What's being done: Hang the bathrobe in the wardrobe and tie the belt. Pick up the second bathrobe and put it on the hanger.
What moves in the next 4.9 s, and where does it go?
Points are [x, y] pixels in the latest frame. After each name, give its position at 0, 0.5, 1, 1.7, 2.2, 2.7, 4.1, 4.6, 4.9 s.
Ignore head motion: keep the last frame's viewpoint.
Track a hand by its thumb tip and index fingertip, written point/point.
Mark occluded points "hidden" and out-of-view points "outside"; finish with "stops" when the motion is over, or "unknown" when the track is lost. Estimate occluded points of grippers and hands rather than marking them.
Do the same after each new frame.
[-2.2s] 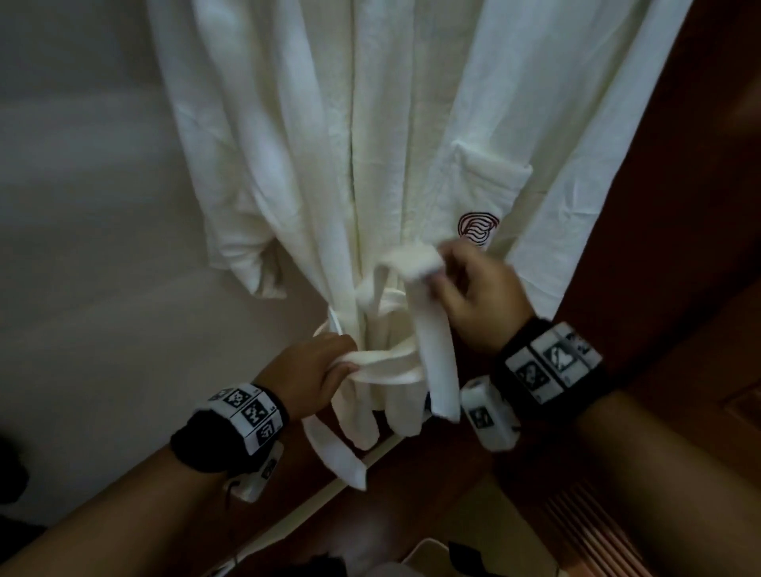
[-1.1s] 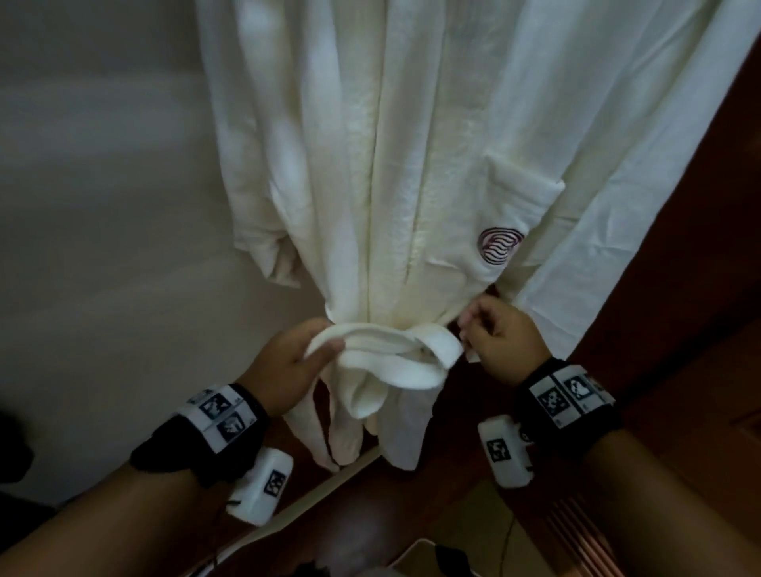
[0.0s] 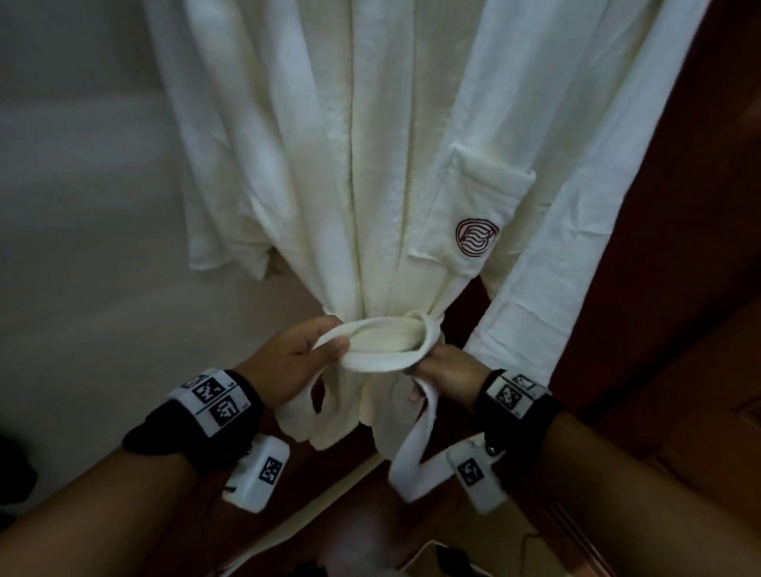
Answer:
white bathrobe: [386, 208] [386, 208] [386, 208] [451, 73] [493, 63] [494, 60] hidden hidden hidden
white bathrobe belt: [378, 343] [364, 313] [361, 257] hidden hidden hidden hidden hidden hidden
left hand: [342, 338]/[347, 347] [256, 318]/[251, 323] outside outside outside outside unknown
right hand: [399, 371]/[403, 385] [505, 310]/[504, 326] outside outside outside outside unknown

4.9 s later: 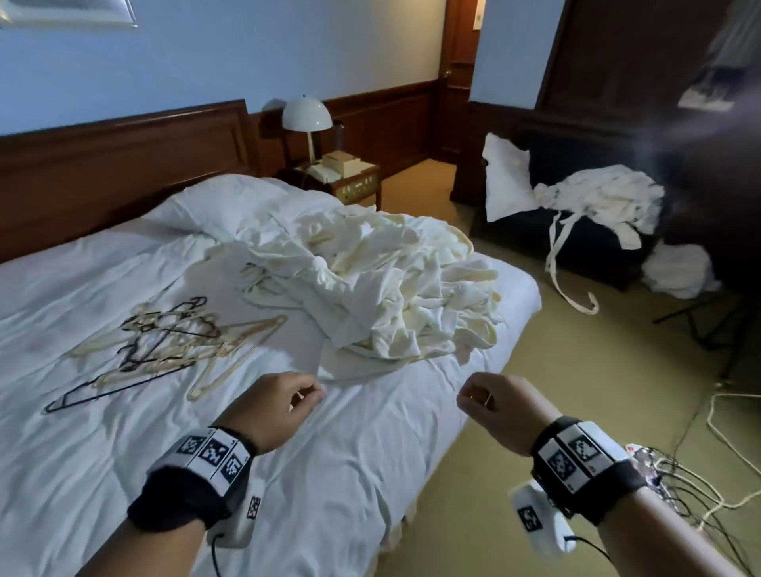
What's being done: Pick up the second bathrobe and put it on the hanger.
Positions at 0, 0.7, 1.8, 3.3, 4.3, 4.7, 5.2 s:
white bathrobe: hidden [397, 265] [399, 244] [237, 379] [246, 389] [252, 383] [243, 343]
beige plastic hanger: [232, 351] [232, 351] [232, 351] [232, 351] [254, 350] [261, 295] [165, 284]
left hand: [319, 397]/[322, 404] [370, 278]/[366, 284] [404, 311]/[397, 284] [148, 336]/[126, 352] [251, 469]/[223, 457] [166, 432]/[160, 445] [189, 278]/[175, 292]
right hand: [461, 401]/[463, 409] [454, 257]/[455, 261] [428, 293]/[431, 291] [211, 381]/[217, 387] [270, 354]/[278, 357] [280, 316]/[287, 315] [223, 317]/[217, 307]

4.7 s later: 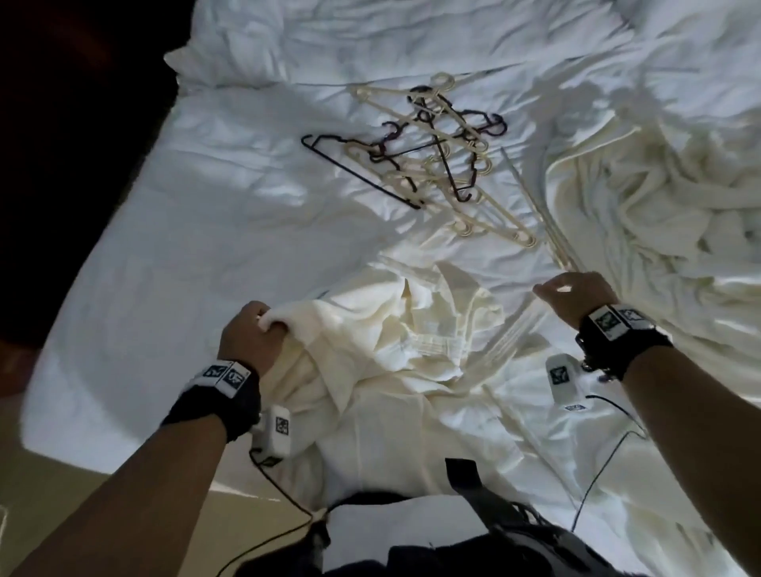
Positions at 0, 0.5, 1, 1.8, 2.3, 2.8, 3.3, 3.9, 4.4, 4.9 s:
white bathrobe: [386, 369] [346, 447] [354, 342] outside outside outside outside outside outside outside
beige plastic hanger: [547, 226] [409, 152] outside [672, 125] outside outside outside outside outside outside
left hand: [285, 320]/[275, 323] [361, 271]/[313, 279] outside outside/[623, 522] unknown
right hand: [527, 291]/[538, 297] [402, 315]/[427, 267] [743, 79]/outside outside/[746, 340] unknown

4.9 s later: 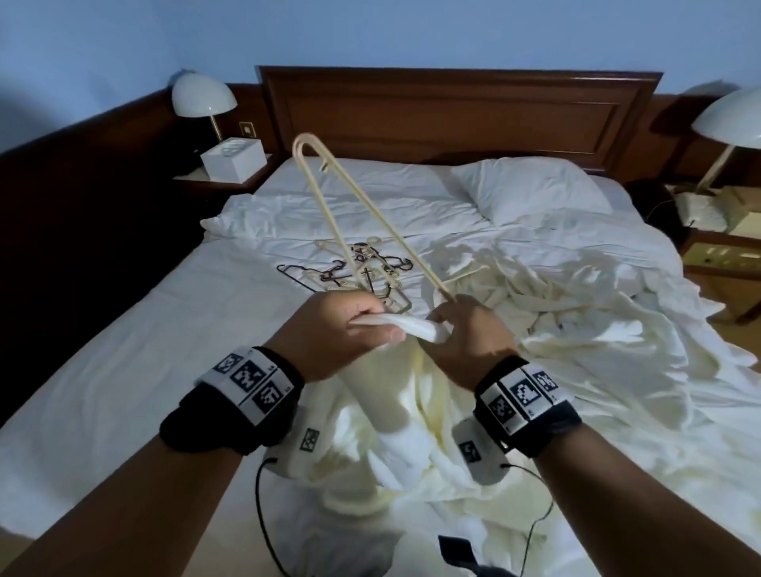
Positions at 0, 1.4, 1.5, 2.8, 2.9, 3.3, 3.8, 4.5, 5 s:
white bathrobe: [392, 428] [373, 398] [370, 385] [418, 446] [414, 456] [398, 457] [407, 483] [401, 477] [395, 481]
beige plastic hanger: [371, 238] [445, 275] [453, 247] [450, 246] [430, 250] [470, 319] [390, 398] [386, 403] [394, 415]
left hand: [399, 330]/[376, 334] [316, 249]/[288, 285] [299, 247]/[266, 283] [377, 343]/[359, 337] [368, 354]/[354, 356] [298, 374]/[303, 362] [344, 360]/[340, 343] [345, 348]/[345, 345] [359, 358]/[372, 347]
right hand: [416, 331]/[425, 326] [446, 324]/[463, 348] [464, 298]/[479, 322] [475, 309]/[488, 259] [492, 310]/[476, 299] [498, 362]/[494, 366] [430, 428]/[430, 432] [403, 421]/[404, 424] [397, 371]/[393, 362]

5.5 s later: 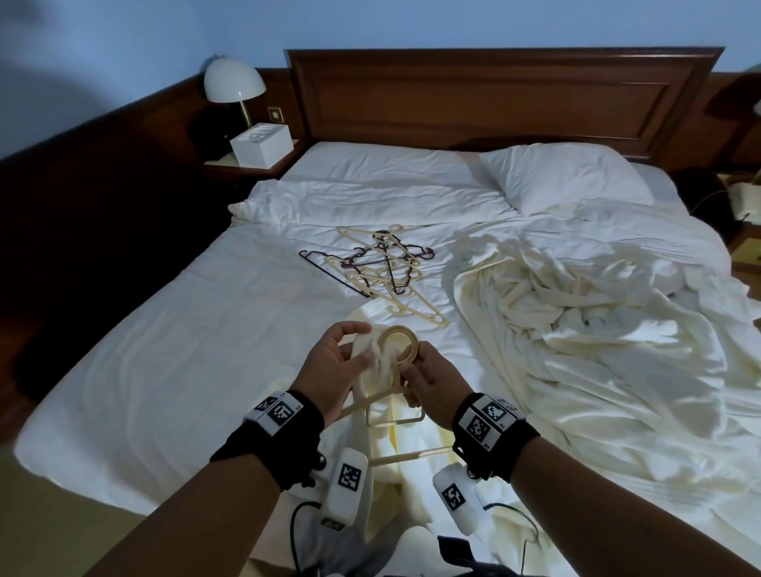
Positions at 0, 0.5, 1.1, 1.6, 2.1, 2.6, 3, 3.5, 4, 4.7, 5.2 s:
white bathrobe: [398, 470] [402, 477] [401, 484] [404, 491] [400, 476] [402, 461] [399, 478] [398, 471] [415, 465] [419, 459] [449, 458]
beige plastic hanger: [395, 410] [403, 423] [401, 424] [403, 431] [414, 441] [409, 430] [404, 442] [391, 446] [375, 437] [378, 435] [414, 428]
left hand: [371, 356]/[370, 332] [384, 369]/[389, 332] [390, 360]/[398, 338] [382, 374]/[402, 344] [397, 376]/[396, 330] [368, 351]/[393, 362] [378, 384]/[391, 377] [394, 444]/[403, 394] [388, 427]/[396, 379] [391, 419]/[381, 398] [398, 458]/[382, 416]
right hand: [406, 364]/[403, 364] [412, 376]/[409, 375] [414, 377]/[414, 378] [411, 383]/[413, 384] [404, 390]/[404, 388] [403, 389]/[407, 387] [391, 386]/[405, 388] [394, 383]/[407, 369] [452, 364]/[446, 358] [433, 402]/[442, 370] [475, 367]/[464, 360]

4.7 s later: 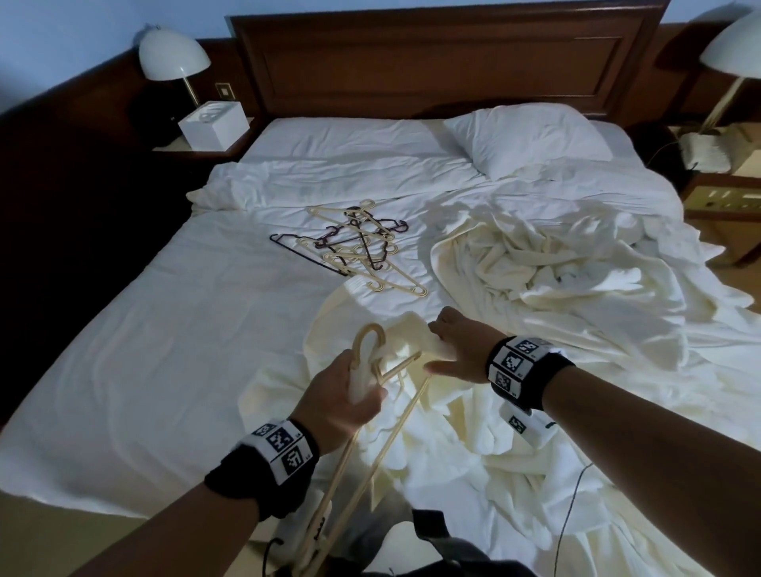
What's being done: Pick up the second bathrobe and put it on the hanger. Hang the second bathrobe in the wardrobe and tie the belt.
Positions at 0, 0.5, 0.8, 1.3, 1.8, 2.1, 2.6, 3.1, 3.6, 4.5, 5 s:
white bathrobe: [416, 422] [445, 418] [449, 415] [397, 401] [63, 445] outside hidden hidden hidden hidden hidden
beige plastic hanger: [375, 404] [408, 394] [399, 372] [346, 339] outside outside hidden hidden hidden hidden hidden
left hand: [386, 387]/[374, 368] [396, 424]/[375, 387] [385, 391]/[376, 403] [324, 354]/[317, 349] outside outside unknown
right hand: [424, 367]/[430, 337] [461, 329]/[450, 324] [459, 325]/[451, 311] [398, 388]/[394, 356] outside outside unknown

